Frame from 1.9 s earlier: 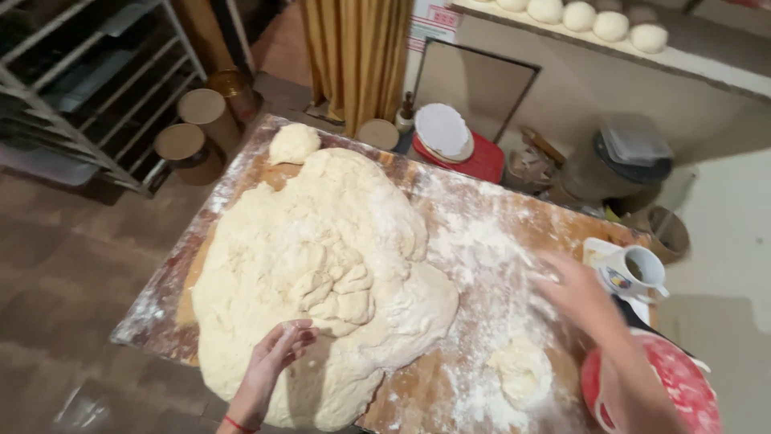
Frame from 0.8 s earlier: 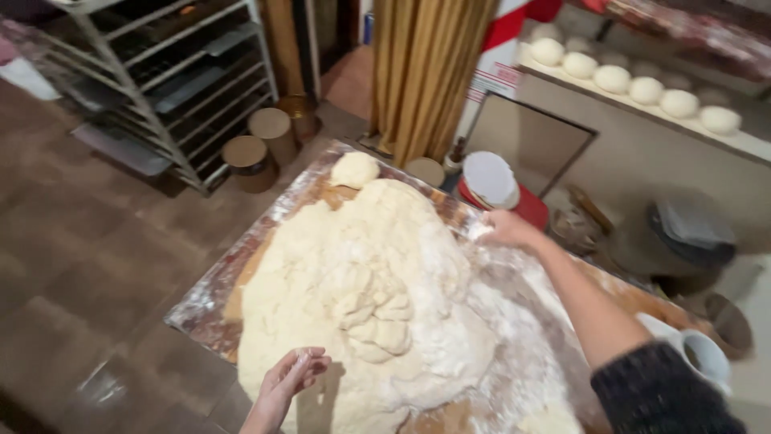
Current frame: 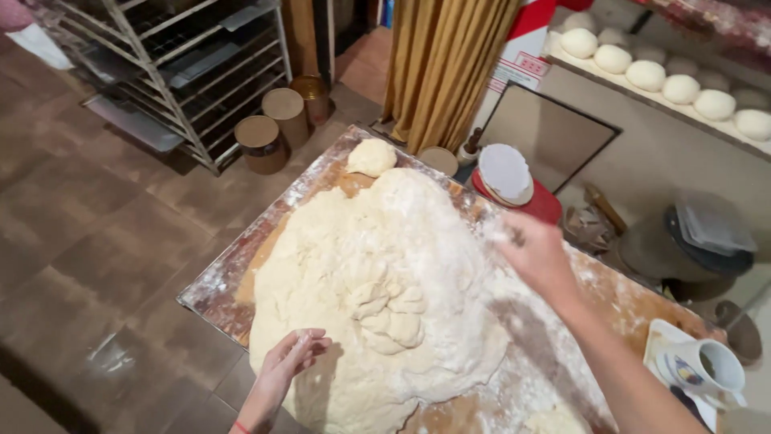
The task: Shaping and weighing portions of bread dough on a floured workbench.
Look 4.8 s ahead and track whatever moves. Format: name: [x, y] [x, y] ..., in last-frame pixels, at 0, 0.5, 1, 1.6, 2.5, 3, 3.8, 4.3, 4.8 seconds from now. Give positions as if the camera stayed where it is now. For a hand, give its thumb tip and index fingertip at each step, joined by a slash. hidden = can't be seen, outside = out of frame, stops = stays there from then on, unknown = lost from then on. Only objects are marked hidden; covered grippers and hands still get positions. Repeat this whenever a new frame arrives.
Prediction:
rough lump of dough: [555, 422] [555, 422] outside hidden hidden hidden hidden hidden hidden
left hand: [305, 338]/[321, 335] [370, 332]/[386, 335] [503, 375]/[510, 387] unknown
right hand: [494, 245]/[492, 230] [569, 410]/[569, 352] outside unknown

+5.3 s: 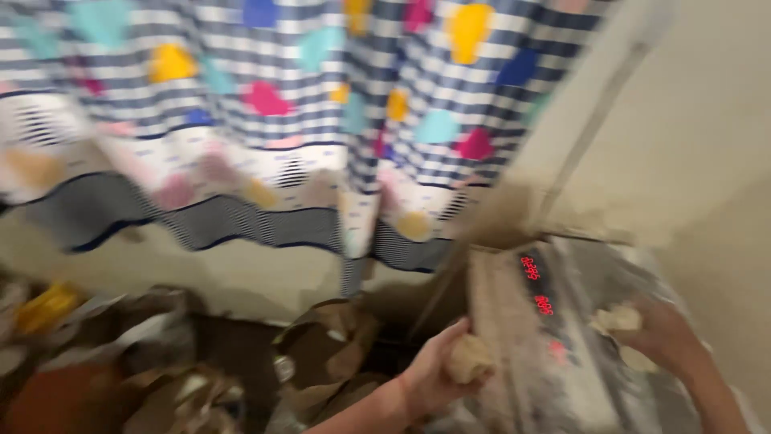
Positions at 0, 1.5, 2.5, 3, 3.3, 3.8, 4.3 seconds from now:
rough lump of dough: [624, 333] outside outside stops
small piece of dough: [467, 358] hidden outside stops
left hand: [460, 323]/[478, 343] outside outside outside outside outside outside
right hand: [608, 334]/[622, 305] outside outside outside outside outside outside

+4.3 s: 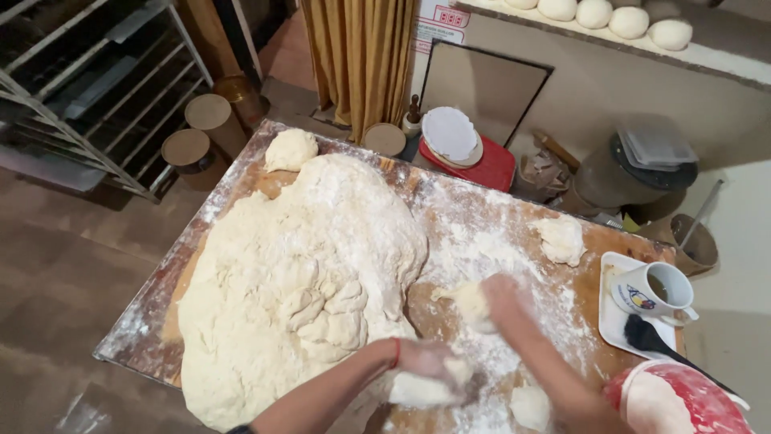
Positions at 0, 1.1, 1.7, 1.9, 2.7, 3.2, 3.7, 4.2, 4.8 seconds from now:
large mass of dough: [299, 289] [301, 292] [298, 289] [300, 292] [293, 295] [293, 275] [307, 248] [310, 243] [295, 257]
round dough portion: [475, 303] [498, 299] stops
oval dough portion: hidden hidden hidden hidden [439, 362] [481, 357] stops
left hand: [454, 379]/[453, 377] [426, 416]/[446, 343] [388, 358]/[408, 340] [361, 356]/[355, 337] [422, 411]/[412, 379] [403, 330]/[417, 277] [419, 195]/[411, 177] [408, 262]/[393, 249] [387, 282]/[383, 269]
right hand: [492, 307]/[483, 288] [519, 298]/[511, 291] [381, 329]/[387, 316] [380, 354]/[380, 346] [435, 395]/[418, 369] [489, 339]/[505, 287] [406, 196]/[396, 198] [429, 239]/[423, 239] [385, 266]/[388, 265]

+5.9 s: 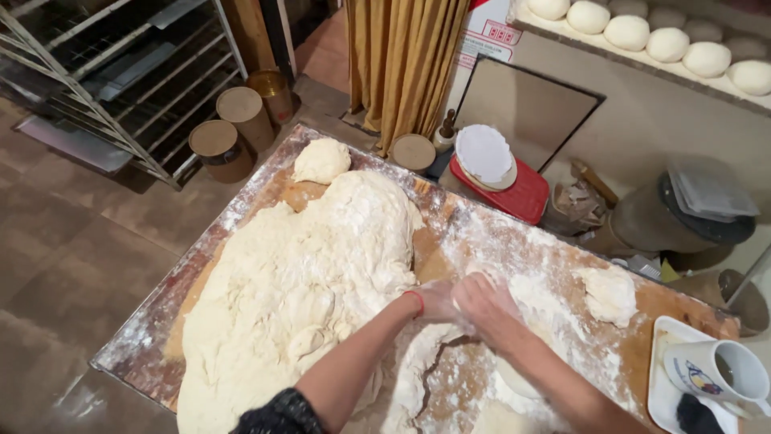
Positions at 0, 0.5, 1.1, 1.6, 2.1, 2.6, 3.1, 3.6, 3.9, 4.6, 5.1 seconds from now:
large mass of dough: [307, 307] [307, 305] [313, 296] [314, 324] [305, 315] [302, 309] [308, 307] [304, 305] [307, 329] [298, 326] [299, 322]
round dough portion: [488, 295] [502, 274] stops
round dough portion: hidden hidden hidden hidden [448, 319] [444, 255] [454, 250] stops
round dough portion: hidden hidden hidden hidden hidden hidden hidden hidden hidden [447, 354] [464, 319]
left hand: [469, 333]/[459, 312] [470, 370]/[474, 280] [389, 334]/[391, 323] [329, 326]/[347, 284] [433, 374]/[429, 306] [450, 391]/[465, 374] [410, 380]/[418, 310] [356, 369]/[358, 346] [294, 343]/[308, 310] [390, 403]/[394, 341] outside/[470, 415]
right hand: [468, 310]/[463, 294] [522, 240]/[562, 209] [399, 301]/[398, 298] [452, 352]/[445, 289] [436, 330]/[418, 312] [458, 247]/[451, 231] [437, 273]/[453, 252] [374, 349]/[378, 336] [439, 360]/[439, 351] [421, 369]/[404, 360] [458, 326]/[461, 307]

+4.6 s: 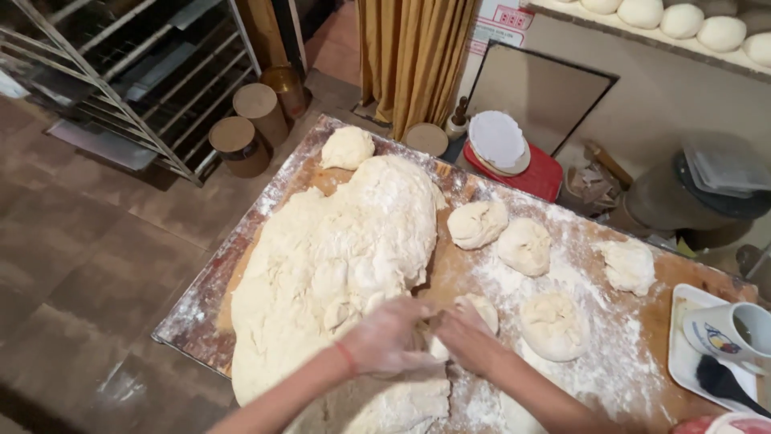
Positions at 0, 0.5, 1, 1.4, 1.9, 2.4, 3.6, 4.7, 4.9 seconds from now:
large mass of dough: [337, 292] [335, 292] [331, 291] [330, 290] [331, 310] [331, 292] [328, 307] [331, 282] [334, 286]
round dough portion: [471, 319] [485, 287] [479, 272] stops
round dough portion: hidden hidden hidden hidden hidden [451, 374] [492, 338] stops
left hand: [425, 357]/[425, 303] [481, 398]/[496, 371] [427, 390]/[426, 303] [377, 357]/[374, 345] [352, 330]/[355, 253] [400, 379]/[396, 371] [423, 402]/[412, 372] [341, 328]/[366, 329] [378, 341]/[393, 349]
right hand: [447, 333]/[431, 326] [480, 294]/[483, 277] [452, 289]/[464, 270] [384, 344]/[393, 328] [458, 369]/[481, 326] [393, 361]/[394, 341] [509, 338]/[513, 307] [421, 346]/[415, 316] [445, 347]/[446, 315]

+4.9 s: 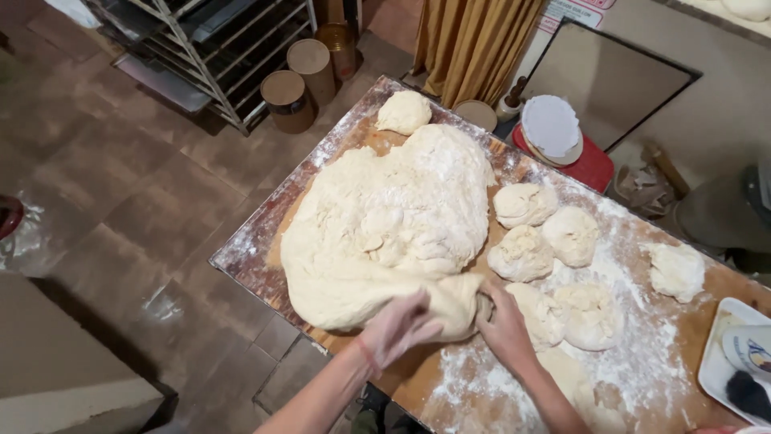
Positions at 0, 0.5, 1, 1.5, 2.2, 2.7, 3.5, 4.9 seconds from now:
large mass of dough: [385, 239] [385, 255] [387, 243] [407, 247] [385, 246] [373, 241] [382, 243] [390, 236]
round dough portion: hidden hidden hidden hidden hidden hidden [492, 345] [637, 386]
left hand: [419, 296]/[430, 306] [363, 403]/[399, 345] [435, 368]/[448, 313] [432, 358]/[438, 304] [417, 344]/[433, 314] [404, 351]/[420, 313] [436, 371]/[450, 316] [452, 393]/[484, 325]
right hand: [479, 314]/[485, 285] [443, 392]/[446, 329] [491, 394]/[490, 325] outside [605, 362]/[617, 341] [496, 345]/[496, 315] [458, 341]/[453, 320] [649, 364]/[674, 355]

